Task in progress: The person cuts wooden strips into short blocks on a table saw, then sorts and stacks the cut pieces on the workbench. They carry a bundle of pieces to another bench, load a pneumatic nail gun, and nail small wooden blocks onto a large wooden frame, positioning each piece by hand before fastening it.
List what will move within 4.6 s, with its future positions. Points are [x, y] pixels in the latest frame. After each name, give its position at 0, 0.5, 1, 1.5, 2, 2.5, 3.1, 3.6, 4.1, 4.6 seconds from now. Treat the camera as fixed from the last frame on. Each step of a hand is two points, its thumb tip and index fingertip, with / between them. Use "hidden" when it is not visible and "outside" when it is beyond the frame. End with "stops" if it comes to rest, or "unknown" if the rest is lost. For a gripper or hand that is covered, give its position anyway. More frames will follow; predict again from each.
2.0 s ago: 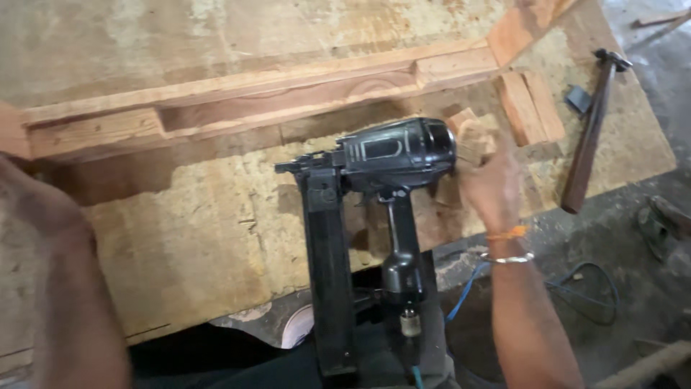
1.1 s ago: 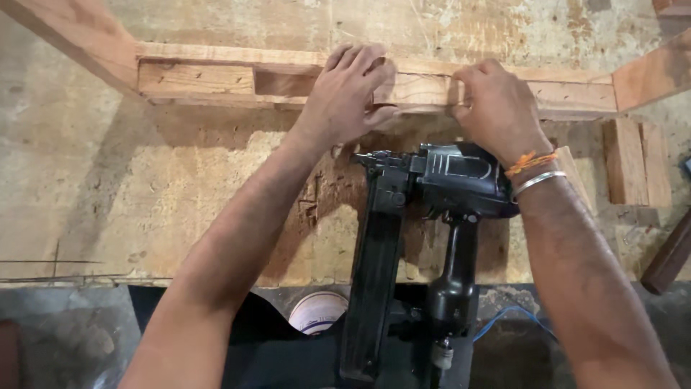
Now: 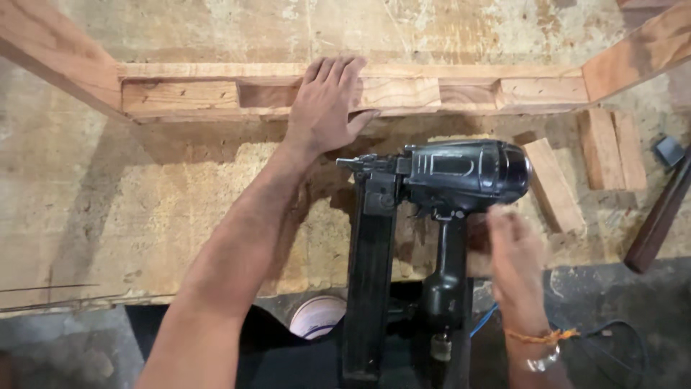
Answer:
black pneumatic nail gun: [426, 189] [466, 181] [534, 72] [533, 66] [493, 50] [470, 49] [519, 118] [503, 78] [450, 194] [436, 169]
left hand: [373, 112]/[356, 58] [377, 115]/[360, 64] [374, 120]/[362, 64] [380, 118]/[362, 65] [368, 121]/[333, 50] [361, 130]/[320, 52] [363, 119]/[321, 55] [362, 121]/[320, 57] [357, 117]/[320, 59] [351, 114]/[319, 58]
right hand: [498, 200]/[489, 202] [475, 214]/[478, 228] [532, 120]/[534, 123] [538, 102]/[556, 106] [510, 93]/[529, 101] [486, 93]/[500, 100] [521, 177]/[524, 176] [519, 126]/[520, 126] [466, 217]/[465, 231] [453, 192]/[450, 201]

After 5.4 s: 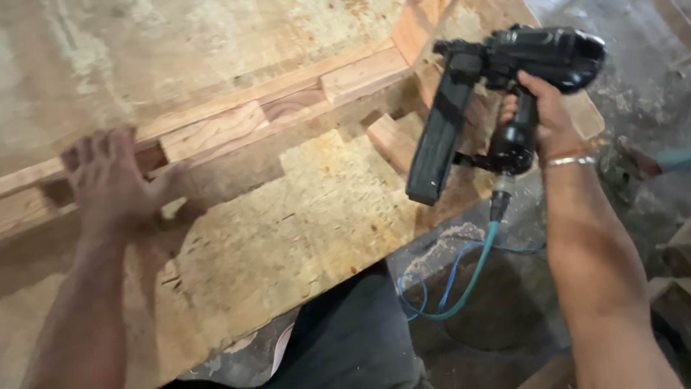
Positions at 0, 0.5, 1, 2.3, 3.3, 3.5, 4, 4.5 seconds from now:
black pneumatic nail gun: [505, 76] [492, 71] [476, 75] stops
large wooden frame: [162, 157] [194, 144] [188, 145] outside [103, 101] [94, 120] [156, 161] [128, 180]
left hand: [182, 170]/[127, 132] [235, 155]/[202, 120] [229, 146]/[209, 111] outside outside outside [153, 151]/[99, 92] [177, 171]/[128, 122]
right hand: [516, 66]/[501, 83] [507, 88]/[526, 95] outside [101, 96]/[124, 31] outside [481, 76]/[526, 52] [477, 72]/[524, 48] outside

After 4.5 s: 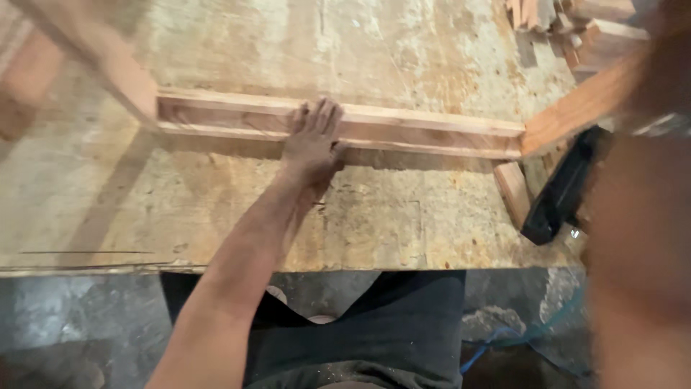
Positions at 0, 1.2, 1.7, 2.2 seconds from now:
black pneumatic nail gun: [572, 173] [628, 173] [627, 175] [624, 170]
large wooden frame: [340, 124] [356, 129] stops
left hand: [359, 135]/[348, 91] [344, 150]/[334, 110] [342, 148]/[332, 113] [350, 150]/[339, 116]
right hand: [578, 26]/outside [531, 221]/[565, 208] [558, 257]/[584, 231] [559, 252]/[589, 236]

